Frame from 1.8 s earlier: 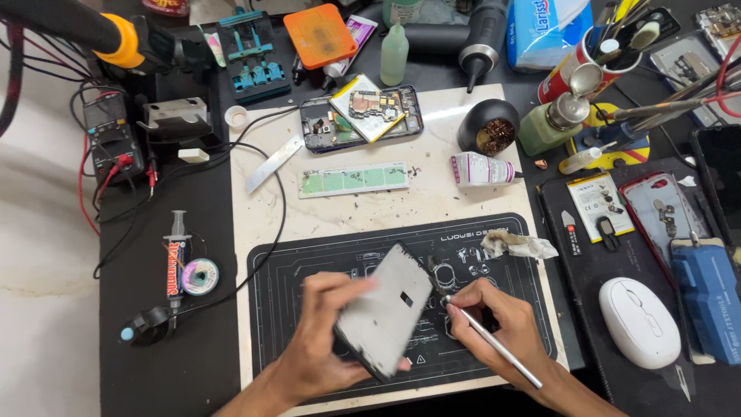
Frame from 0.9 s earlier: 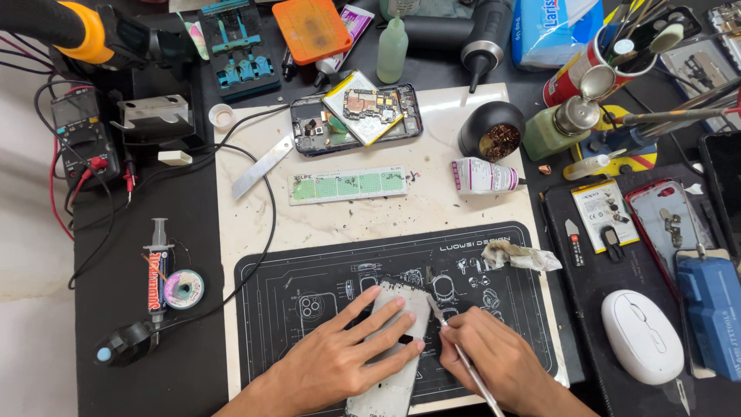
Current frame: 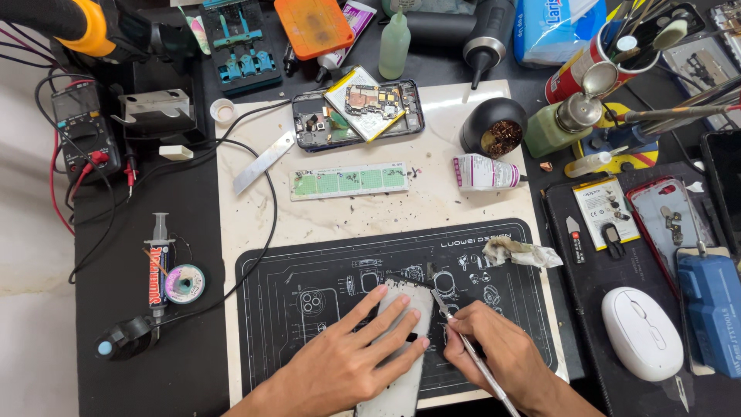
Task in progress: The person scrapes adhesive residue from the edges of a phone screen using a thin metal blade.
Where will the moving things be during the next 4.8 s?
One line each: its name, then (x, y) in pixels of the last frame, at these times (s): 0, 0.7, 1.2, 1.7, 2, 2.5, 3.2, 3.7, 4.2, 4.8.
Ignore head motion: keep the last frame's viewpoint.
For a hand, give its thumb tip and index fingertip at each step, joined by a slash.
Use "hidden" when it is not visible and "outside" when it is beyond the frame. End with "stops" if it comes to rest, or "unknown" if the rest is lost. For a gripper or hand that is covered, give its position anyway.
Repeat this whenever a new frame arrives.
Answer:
phone screen with grey metal backing: (394, 354) (377, 343) (395, 353) (393, 354) (386, 350) (390, 349) (421, 363) (425, 366) (422, 366) (391, 355)
thin blade knife with silver handle: (475, 356) (476, 348) (474, 321) (461, 318) (471, 309) (497, 348) (496, 360) (490, 363) (480, 361) (496, 348)
left hand: (392, 369)/(418, 342) (366, 341)/(416, 334) (391, 371)/(415, 340) (388, 366)/(418, 343) (380, 356)/(420, 341) (383, 357)/(421, 340) (421, 378)/(430, 340) (429, 378)/(431, 344) (425, 381)/(433, 346) (380, 360)/(419, 342)
right hand: (446, 338)/(457, 327) (449, 334)/(453, 319) (443, 309)/(440, 283) (436, 301)/(437, 284) (448, 296)/(449, 282) (459, 323)/(463, 312) (454, 325)/(466, 320) (448, 331)/(463, 324) (445, 329)/(454, 319) (455, 320)/(464, 310)

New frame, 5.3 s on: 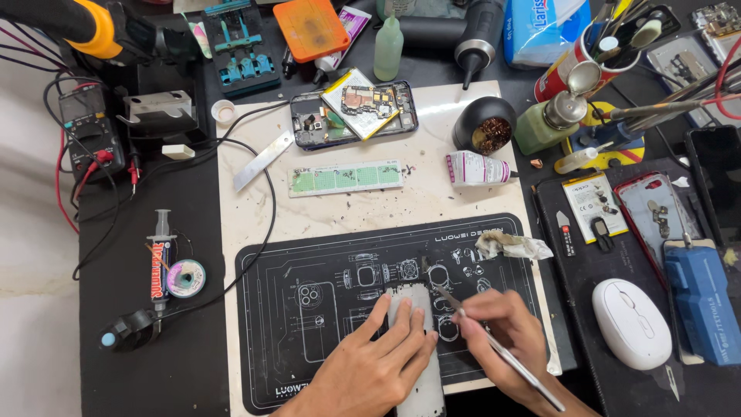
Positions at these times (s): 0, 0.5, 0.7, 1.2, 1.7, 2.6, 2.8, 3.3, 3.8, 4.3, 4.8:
phone screen with grey metal backing: (416, 357) (415, 357) (416, 357) (419, 356) (420, 356) (405, 360) (387, 350) (382, 346) (395, 355) (391, 350) (367, 336)
thin blade knife with silver handle: (500, 349) (523, 365) (526, 360) (500, 344) (492, 347) (479, 348) (482, 341) (472, 349) (473, 348) (472, 343) (474, 333)
left hand: (413, 370)/(426, 332) (417, 366)/(427, 335) (416, 367)/(427, 335) (415, 366)/(428, 331) (417, 367)/(429, 331) (397, 367)/(424, 336) (378, 358)/(414, 338) (371, 352)/(414, 336) (386, 370)/(418, 338) (381, 359)/(418, 336) (352, 324)/(405, 327)
right hand: (467, 324)/(474, 311) (492, 331)/(498, 322) (507, 329)/(504, 320) (455, 317)/(461, 312) (450, 317)/(458, 312) (442, 321)/(450, 309) (444, 320)/(450, 306) (438, 334)/(446, 318) (440, 327)/(448, 315) (440, 325)/(445, 310) (441, 319)/(441, 305)

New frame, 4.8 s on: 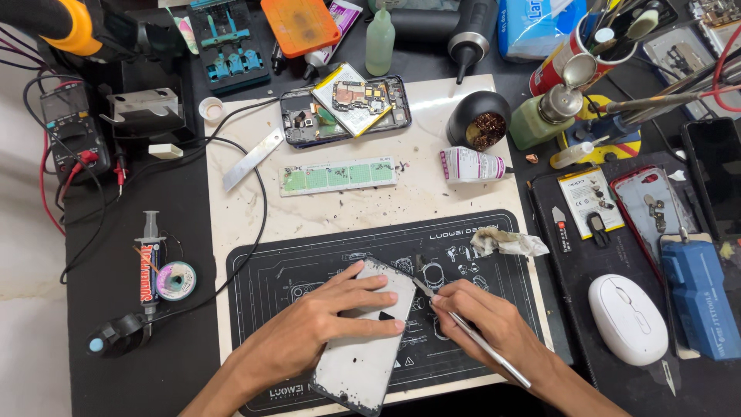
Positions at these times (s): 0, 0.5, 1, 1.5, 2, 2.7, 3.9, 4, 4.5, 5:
phone screen with grey metal backing: (364, 336) (365, 334) (372, 338) (393, 350) (399, 353) (360, 324) (363, 329) stops
left hand: (349, 324)/(402, 327) (347, 326)/(402, 326) (360, 337)/(408, 328) (391, 362)/(412, 332) (402, 364)/(416, 332) (342, 326)/(396, 323) (342, 326)/(400, 325) (342, 322)/(400, 323) (357, 327)/(403, 324) (346, 325)/(402, 324)
right hand: (438, 319)/(438, 304) (437, 315)/(438, 301) (447, 311)/(453, 299) (438, 319)/(447, 306) (436, 322)/(445, 308) (440, 314)/(442, 297) (433, 317)/(440, 306) stops

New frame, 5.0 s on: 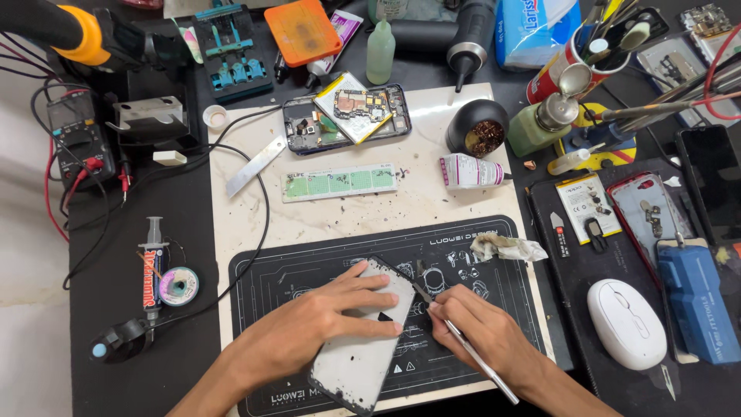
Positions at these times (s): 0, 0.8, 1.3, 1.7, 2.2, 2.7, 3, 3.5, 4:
phone screen with grey metal backing: (364, 335) (367, 339) (393, 351) (393, 350) (359, 329) (363, 334) (367, 338) (354, 329) (361, 334)
thin blade knife with silver handle: (465, 344) (473, 331) (475, 341) (470, 344) (471, 331) (476, 339) (471, 340) (462, 338) (471, 341)
left hand: (346, 330)/(402, 329) (348, 329)/(404, 330) (394, 358)/(415, 333) (391, 360)/(412, 333) (340, 329)/(398, 327) (348, 326)/(401, 329) (358, 334)/(403, 333) (336, 327)/(395, 326) (350, 330)/(399, 330)
right hand: (433, 324)/(438, 311) (438, 308)/(445, 295) (437, 319)/(448, 307) (437, 320)/(444, 305) (439, 319)/(438, 301) (440, 320)/(447, 306) (438, 324)/(442, 308) (436, 328)/(433, 307) (436, 319)/(443, 307)

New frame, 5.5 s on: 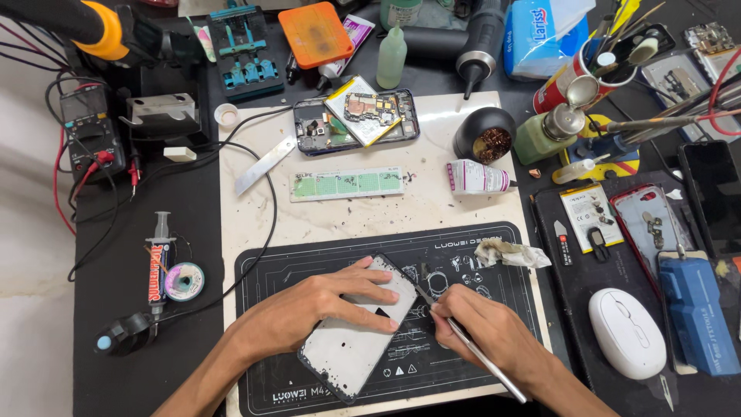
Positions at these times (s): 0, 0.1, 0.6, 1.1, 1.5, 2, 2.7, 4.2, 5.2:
left hand: (350, 333)/(397, 327) (351, 338)/(395, 326) (346, 330)/(395, 326) (339, 325)/(394, 327) (340, 332)/(397, 328) (345, 334)/(394, 328) (338, 329)/(394, 327) (345, 337)/(399, 328) (361, 334)/(393, 302)

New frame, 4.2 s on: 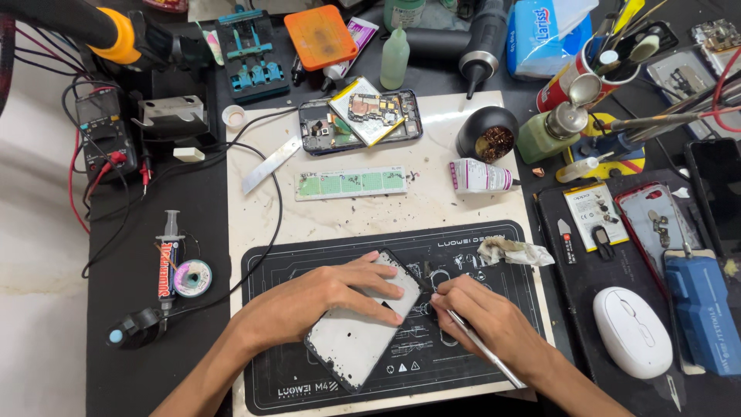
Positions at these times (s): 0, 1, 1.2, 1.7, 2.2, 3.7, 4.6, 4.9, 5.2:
phone screen with grey metal backing: (364, 322) (367, 323) (377, 330) (381, 315) (367, 306) (362, 305) (362, 308) stops
thin blade knife with silver handle: (469, 332) (469, 331) (465, 332) (463, 332) (484, 323) (456, 331) stops
left hand: (348, 329)/(402, 321) (363, 326)/(396, 295) (380, 321)/(373, 274) (392, 329)/(378, 271) (398, 334)/(364, 266) (390, 335)/(360, 269) stops
right hand: (438, 317)/(443, 303) (433, 309)/(439, 296) (433, 310)/(440, 297) (431, 304)/(440, 296) (452, 297)/(461, 290) (427, 313)/(432, 295) (423, 304)/(430, 293) stops

